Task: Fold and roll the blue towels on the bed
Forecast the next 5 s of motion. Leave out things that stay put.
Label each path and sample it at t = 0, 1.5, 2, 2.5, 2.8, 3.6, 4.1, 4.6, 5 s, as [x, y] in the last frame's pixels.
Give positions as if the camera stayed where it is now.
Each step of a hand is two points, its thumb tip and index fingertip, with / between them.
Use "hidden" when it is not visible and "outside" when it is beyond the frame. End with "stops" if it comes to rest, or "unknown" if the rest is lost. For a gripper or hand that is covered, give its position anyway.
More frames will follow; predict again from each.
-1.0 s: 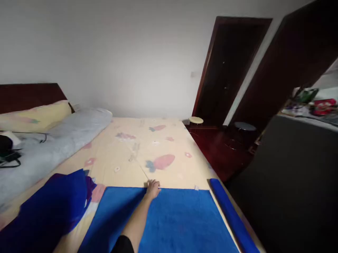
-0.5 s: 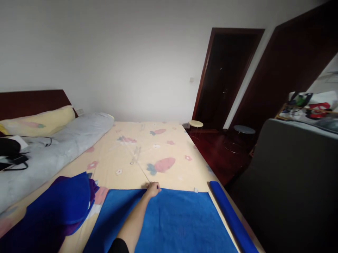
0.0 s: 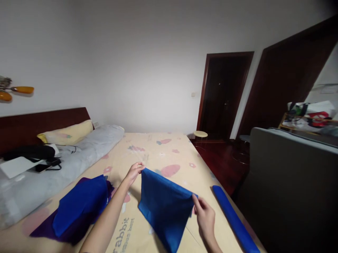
teal blue towel: [165, 206] [163, 197] [163, 182] [164, 196] [165, 213] stops
left hand: [147, 166]/[146, 167] [130, 180]/[127, 181] [141, 160]/[139, 161] [143, 216]/[142, 216] [138, 249]/[141, 249] [146, 248]/[147, 230] [162, 241]/[163, 224] [150, 235]/[153, 220] [151, 226]/[153, 212]
right hand: [194, 197]/[193, 205] [192, 173]/[194, 177] [184, 157]/[185, 161] [189, 212]/[189, 214] [194, 246]/[192, 249] outside/[181, 233] [166, 239]/[164, 224] [170, 232]/[172, 216] [177, 224]/[177, 210]

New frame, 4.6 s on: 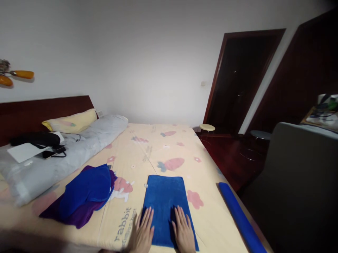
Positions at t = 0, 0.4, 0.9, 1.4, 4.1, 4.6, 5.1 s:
teal blue towel: [166, 207] [166, 207] [166, 207] [166, 207] [167, 216] [166, 210] [166, 211]
left hand: [151, 226]/[155, 213] [153, 217]/[155, 205] [160, 199]/[162, 189] [157, 192]/[161, 183] [134, 245]/[139, 247] [138, 231]/[142, 227] [145, 244]/[154, 229]
right hand: [171, 225]/[174, 210] [180, 217]/[179, 204] [168, 202]/[167, 191] [168, 198]/[167, 187] [198, 252]/[195, 252] [195, 236]/[190, 233] [186, 248]/[179, 236]

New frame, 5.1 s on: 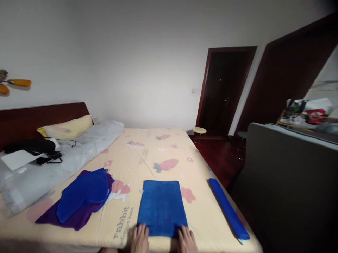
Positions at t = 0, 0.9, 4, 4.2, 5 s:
left hand: [143, 240]/[151, 226] [155, 243]/[160, 228] unknown
right hand: [181, 240]/[174, 229] [168, 245]/[165, 230] unknown

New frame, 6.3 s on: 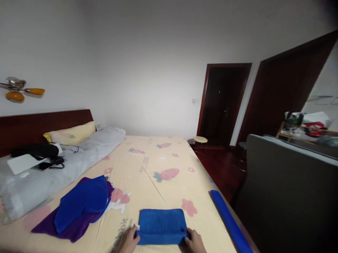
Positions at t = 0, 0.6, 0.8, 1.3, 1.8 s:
teal blue towel: [162, 226] [163, 225] [163, 225] [163, 223] [162, 234]
left hand: [135, 237]/[139, 231] [151, 249]/[157, 230] [142, 249]/[148, 230] [136, 241]/[146, 230] [136, 230]/[138, 225]
right hand: [188, 238]/[185, 231] [173, 244]/[168, 230] [183, 244]/[177, 229] [181, 236]/[177, 231] [188, 235]/[183, 227]

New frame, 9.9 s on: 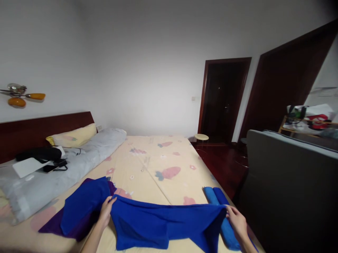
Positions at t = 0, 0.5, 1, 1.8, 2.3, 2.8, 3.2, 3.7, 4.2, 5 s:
royal blue towel: [166, 221] [165, 220] [165, 216] [163, 215] [162, 225] stops
left hand: [118, 197]/[115, 199] [119, 185]/[116, 188] [125, 203]/[125, 198] [101, 232]/[101, 239] [99, 235]/[98, 228] [154, 232]/[153, 218] [116, 234]/[116, 221] [143, 211]/[143, 202] [151, 210]/[153, 199] [142, 200]/[141, 192]

